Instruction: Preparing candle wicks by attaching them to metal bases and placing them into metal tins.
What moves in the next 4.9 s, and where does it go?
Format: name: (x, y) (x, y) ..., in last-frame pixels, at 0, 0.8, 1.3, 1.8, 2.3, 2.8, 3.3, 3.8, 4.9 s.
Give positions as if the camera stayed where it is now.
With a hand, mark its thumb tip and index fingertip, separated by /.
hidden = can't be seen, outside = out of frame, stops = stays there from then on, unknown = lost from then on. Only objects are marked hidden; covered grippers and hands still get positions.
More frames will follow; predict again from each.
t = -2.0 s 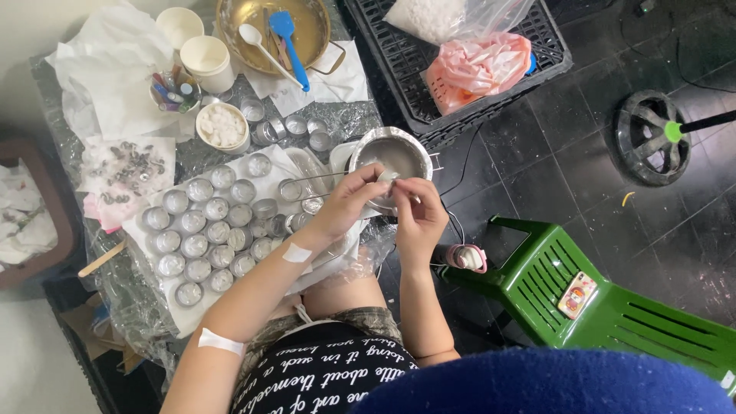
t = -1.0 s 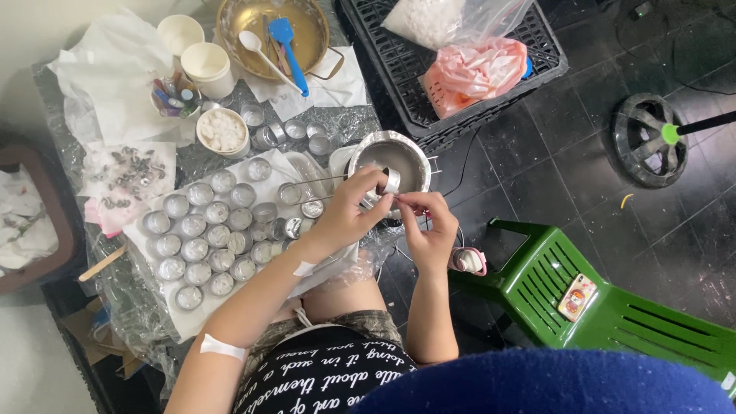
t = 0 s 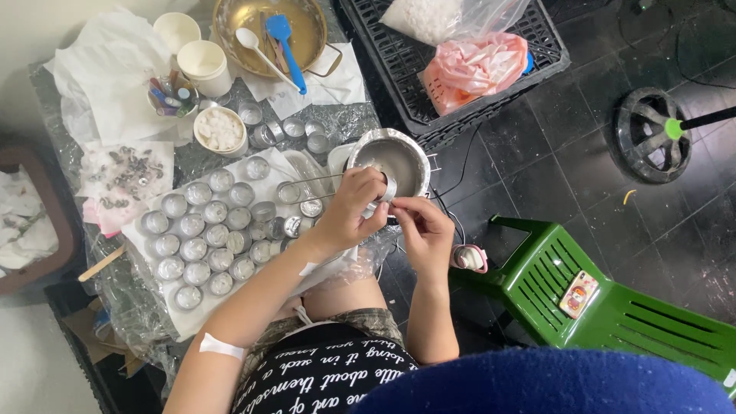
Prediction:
left hand: (386, 209)/(384, 198) (386, 200)/(382, 189) (388, 204)/(380, 193) (387, 205)/(384, 195) (386, 200)/(385, 195) (386, 206)/(387, 199) (387, 201)/(385, 197) (380, 191)/(376, 188) (388, 202)/(385, 195)
right hand: (395, 210)/(395, 204) (415, 190)/(417, 178) (410, 187)/(408, 173) (397, 204)/(402, 187) (397, 203)/(400, 192) (396, 205)/(398, 196) (403, 196)/(403, 189) (411, 180)/(416, 181) (396, 205)/(395, 196)

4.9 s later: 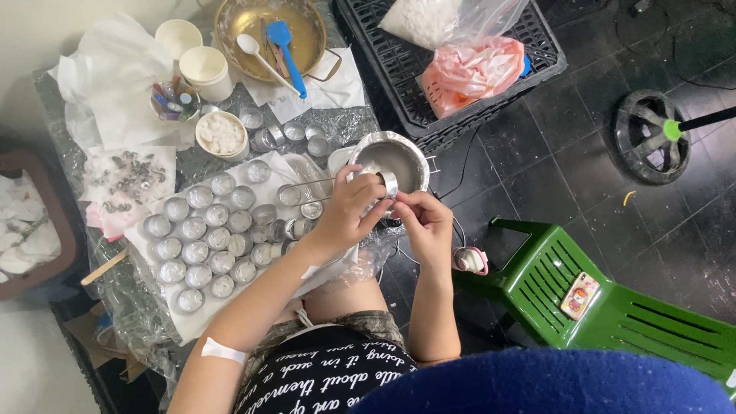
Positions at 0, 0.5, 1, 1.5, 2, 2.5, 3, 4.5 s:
left hand: (390, 204)/(387, 197) (385, 194)/(388, 189) (371, 185)/(383, 182) (366, 177)/(385, 179) (371, 179)/(385, 182) (376, 185)/(382, 187) (381, 196)/(382, 197) (388, 191)/(385, 187)
right hand: (397, 206)/(397, 197) (410, 191)/(410, 178) (413, 187)/(416, 182) (412, 186)/(415, 183) (417, 193)/(420, 185) (398, 201)/(400, 198) (394, 204)/(397, 203) (415, 192)/(418, 183)

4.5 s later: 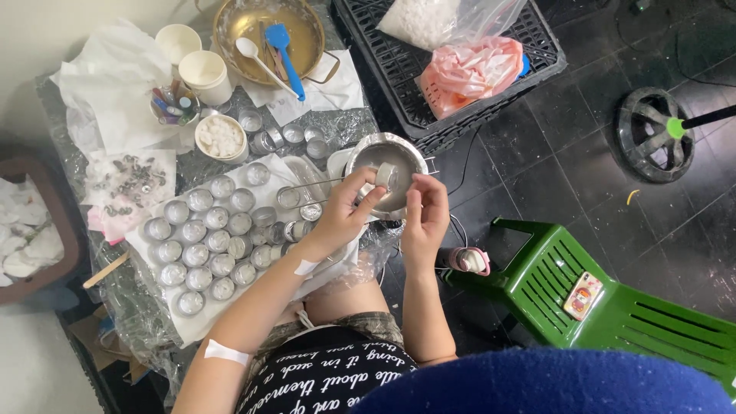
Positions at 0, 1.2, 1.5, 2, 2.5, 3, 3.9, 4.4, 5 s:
small round metal tin: (386, 176) (368, 171) (372, 172) (377, 176) (376, 178) (378, 179) (367, 179) (370, 179) (378, 184)
left hand: (385, 191)/(382, 187) (370, 189)/(370, 179) (370, 186)/(369, 180) (375, 188)/(374, 180) (382, 195)/(379, 184) (381, 194)/(376, 187) (348, 168)/(368, 175) (349, 170)/(367, 172) (369, 199)/(374, 186)
right hand: (413, 191)/(415, 182) (396, 188)/(409, 193) (394, 191)/(401, 188) (405, 193)/(405, 186) (393, 192)/(393, 192) (413, 185)/(415, 181) (397, 187)/(399, 182) (402, 185)/(419, 159) (410, 187)/(412, 183)

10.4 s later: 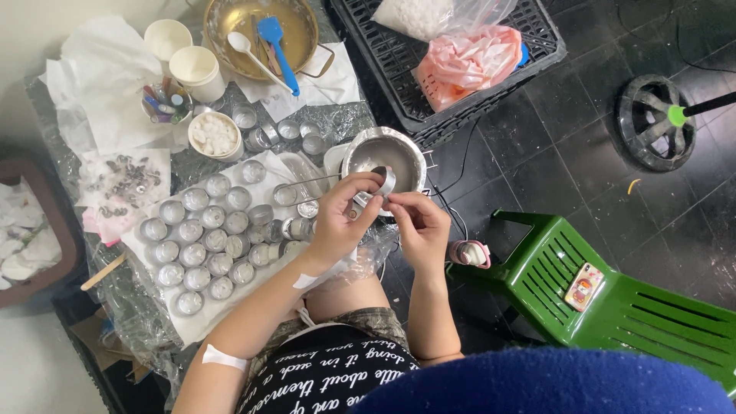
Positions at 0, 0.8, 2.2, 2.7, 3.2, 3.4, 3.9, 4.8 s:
small round metal tin: (384, 181) (380, 182) (385, 181) (388, 189) (384, 193) (385, 196) (386, 187) (381, 184)
left hand: (379, 200)/(379, 191) (379, 200)/(372, 197) (382, 200)/(380, 199) (383, 206)/(378, 204) (378, 210)/(373, 209) (378, 213)/(371, 213) (383, 205)/(377, 202) (381, 203)/(369, 204)

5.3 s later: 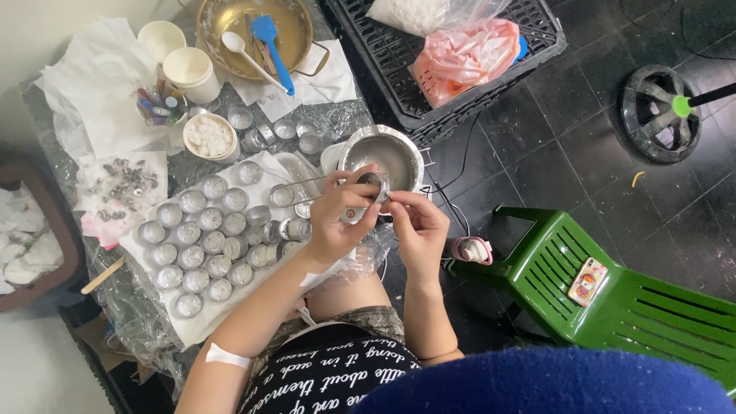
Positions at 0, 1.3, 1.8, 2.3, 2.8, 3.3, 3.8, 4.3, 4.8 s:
small round metal tin: (375, 187) (239, 218) (249, 223) hidden hidden hidden hidden hidden hidden
small round metal tin: (302, 208) (302, 208) (302, 208) (302, 208) (287, 195) (295, 197) (294, 213) (280, 225) (285, 225)
left hand: (379, 204)/(367, 208) (236, 229)/(229, 224) (251, 227)/(245, 230) (257, 186)/(252, 182) (251, 196)/(247, 187) (270, 210)/(267, 202) (288, 237)/(271, 208) (291, 241)/(254, 215) (294, 240)/(240, 209)
right hand: (392, 204)/(392, 195) (376, 179)/(390, 179) (296, 233)/(289, 223) (281, 203)/(288, 198) (282, 203)/(287, 199) (310, 198)/(302, 203) (308, 209)/(295, 210) (394, 159)/(392, 148) (361, 177)/(373, 180)

